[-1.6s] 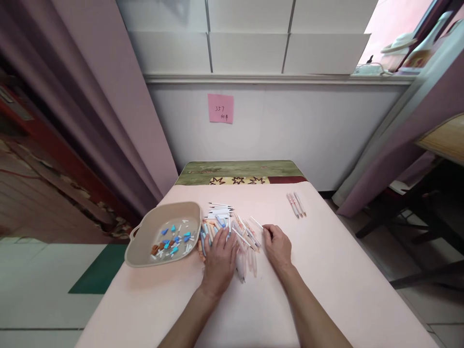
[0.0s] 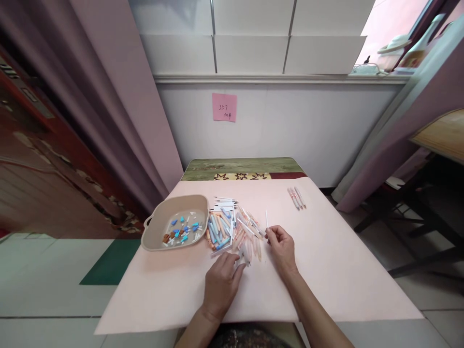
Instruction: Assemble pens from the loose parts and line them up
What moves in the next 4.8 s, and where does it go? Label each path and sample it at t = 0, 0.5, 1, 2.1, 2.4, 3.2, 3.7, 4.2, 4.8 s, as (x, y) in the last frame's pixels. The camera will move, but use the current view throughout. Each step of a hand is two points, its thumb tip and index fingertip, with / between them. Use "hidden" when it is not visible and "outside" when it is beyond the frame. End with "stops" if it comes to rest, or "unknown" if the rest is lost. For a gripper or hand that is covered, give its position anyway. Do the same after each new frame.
white pen refill: (267, 223) (264, 229) (263, 228) (265, 226) (253, 231) (261, 224) (264, 228) (268, 229) (263, 225)
left hand: (240, 264)/(240, 261) (242, 258)/(242, 258) (244, 260)/(241, 260) (228, 260)/(231, 259) (234, 262)/(234, 258) (232, 264)/(231, 264) (232, 235)/(228, 236) (232, 236)/(227, 236) (235, 244)/(234, 247)

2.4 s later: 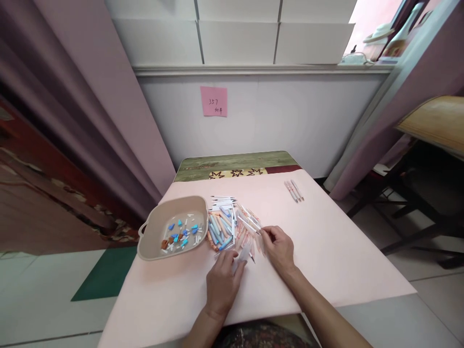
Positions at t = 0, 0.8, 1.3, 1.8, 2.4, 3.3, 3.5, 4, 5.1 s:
white pen refill: (255, 228) (262, 220) (266, 223) (270, 223) (265, 219) (260, 209) stops
white pen refill: hidden hidden (262, 223) (262, 223) (262, 223) (255, 213) (254, 213) (251, 217) (246, 218)
clear upper pen barrel: hidden hidden hidden hidden (234, 246) (233, 234) (240, 221) (236, 213) (233, 212)
left hand: (240, 261)/(239, 257) (238, 263)/(236, 264) (234, 234)/(231, 236) (235, 235)/(229, 236) (239, 243)/(239, 246) (241, 232)/(241, 233) (247, 217)/(248, 224) (234, 210)/(236, 213) (245, 214)/(241, 216)
right hand: (263, 231)/(262, 234) (269, 230)/(269, 235) (271, 234)/(271, 239) (275, 232)/(275, 237) (268, 228)/(269, 233) (259, 217)/(261, 226) (255, 216)/(257, 225) (260, 219)/(262, 227) (256, 222)/(254, 223)

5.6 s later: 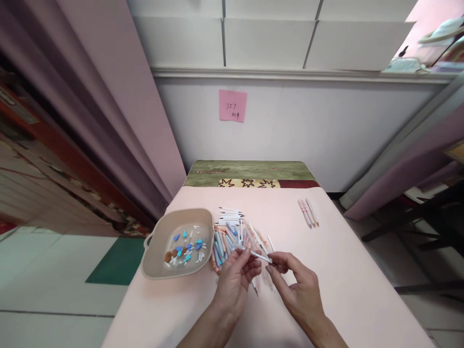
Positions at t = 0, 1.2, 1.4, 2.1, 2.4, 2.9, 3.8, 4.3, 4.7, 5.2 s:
white pen refill: (259, 256) (256, 257) (253, 251) (223, 234) (214, 233) (225, 240) (236, 241) (234, 240) (239, 244) (241, 243)
clear upper pen barrel: (243, 250) (239, 248) (233, 246) (207, 233) (197, 235) (206, 237) (215, 235) (213, 234) (219, 237) (219, 235)
translucent lower pen barrel: hidden hidden hidden hidden hidden (265, 254) (265, 255) (267, 256) (267, 257) (275, 254)
left hand: (252, 249)/(250, 252) (254, 250)/(254, 254) (241, 245)/(241, 245) (214, 234)/(217, 228) (206, 236)/(210, 230) (218, 239)/(220, 236) (230, 236)/(230, 236) (229, 235)/(229, 234) (236, 239)/(235, 238) (235, 237)/(235, 236)
right hand: (271, 267)/(269, 259) (271, 268)/(269, 269) (285, 257)/(284, 242) (281, 257)/(276, 258) (272, 257)/(269, 258) (271, 257)/(268, 257) (272, 262)/(272, 261) (274, 264)/(274, 263) (272, 263)/(272, 263) (279, 259)/(279, 255)

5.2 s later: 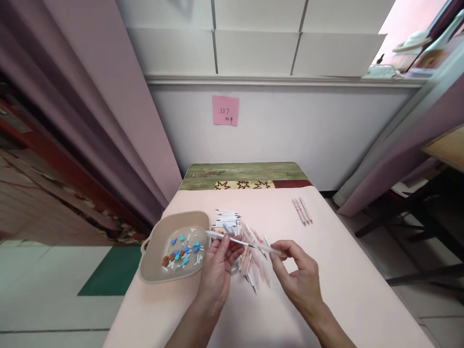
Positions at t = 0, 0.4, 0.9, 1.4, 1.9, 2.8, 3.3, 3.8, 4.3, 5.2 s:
white pen refill: (237, 242) (236, 243) (238, 243) (240, 243) (242, 244) (250, 246) (249, 247) (251, 249) (251, 249) (254, 254)
clear upper pen barrel: (215, 235) (216, 236) (218, 236) (219, 236) (222, 237) (236, 241) (234, 240) (236, 242) (236, 241) (242, 240)
translucent lower pen barrel: (270, 249) (268, 252) (268, 254) (266, 256) (268, 256) (267, 252) (262, 254) (263, 254) (263, 256) (261, 261)
left hand: (231, 236)/(231, 236) (231, 237)/(232, 237) (233, 237)/(233, 237) (234, 237)/(234, 237) (237, 238)/(236, 238) (250, 242)/(252, 244) (248, 243)/(251, 244) (249, 244)/(252, 244) (250, 245)/(253, 245) (255, 248)/(259, 250)
right hand: (274, 254)/(273, 251) (274, 258)/(272, 255) (275, 259)/(273, 256) (270, 260)/(268, 259) (272, 260)/(271, 257) (269, 254)/(269, 255) (270, 255)/(270, 268) (268, 258)/(266, 259) (269, 260)/(269, 265) (264, 263)/(264, 275)

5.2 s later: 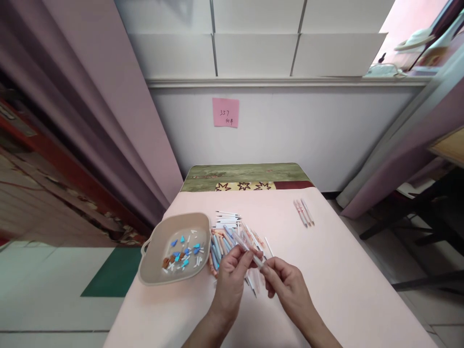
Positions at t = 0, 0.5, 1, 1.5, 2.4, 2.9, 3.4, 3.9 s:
white pen refill: (253, 256) (260, 257) (252, 256) (232, 258) (193, 265) (201, 255) (201, 252) (200, 264)
clear upper pen barrel: (241, 243) (245, 251) (237, 249) (215, 253) (175, 262) (178, 252) (177, 251) (176, 259)
translucent lower pen barrel: (260, 264) (268, 261) (262, 260) (244, 263) (206, 268) (220, 258) (240, 262) hidden
left hand: (253, 250)/(258, 253) (255, 253)/(257, 254) (253, 254)/(255, 252) (231, 256)/(233, 253) (189, 262)/(192, 260) (194, 253)/(195, 250) (187, 252)/(187, 248) (192, 259)/(193, 256)
right hand: (263, 266)/(263, 278) (271, 268)/(269, 260) (266, 259)/(263, 277) (250, 258)/(250, 278) (202, 271)/(207, 267) (212, 260)/(218, 258) (243, 258)/(242, 275) (220, 279)/(223, 259)

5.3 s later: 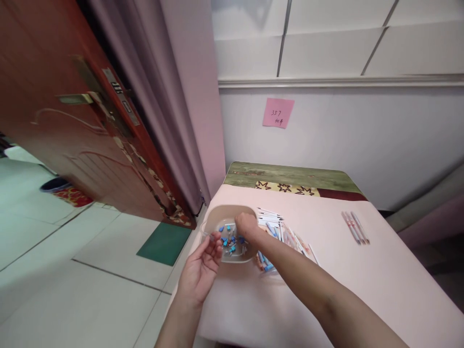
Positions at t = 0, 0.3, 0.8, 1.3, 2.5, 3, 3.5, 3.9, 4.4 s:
clear upper pen barrel: (205, 234) (199, 234) (203, 235) (202, 234) (202, 232) (202, 233) (208, 233) (239, 235) (262, 241)
small white plastic pen plunger: hidden (230, 231) (232, 233) hidden (240, 202) (248, 211) (259, 224) (271, 237) (286, 254)
left hand: (210, 241)/(212, 235) (200, 243)/(202, 237) (204, 242)/(207, 237) (201, 242)/(203, 237) (201, 242)/(203, 236) (204, 241)/(205, 237) (210, 240)/(212, 235) (242, 239)/(243, 235) (270, 244)/(272, 243)
right hand: (235, 229)/(237, 222) (239, 239)/(238, 236) (241, 236)/(239, 234) (242, 245)/(238, 243) (239, 208)/(238, 215) (235, 231)/(237, 224) (236, 229)/(239, 226) (255, 240)/(256, 240) (283, 249)/(279, 250)

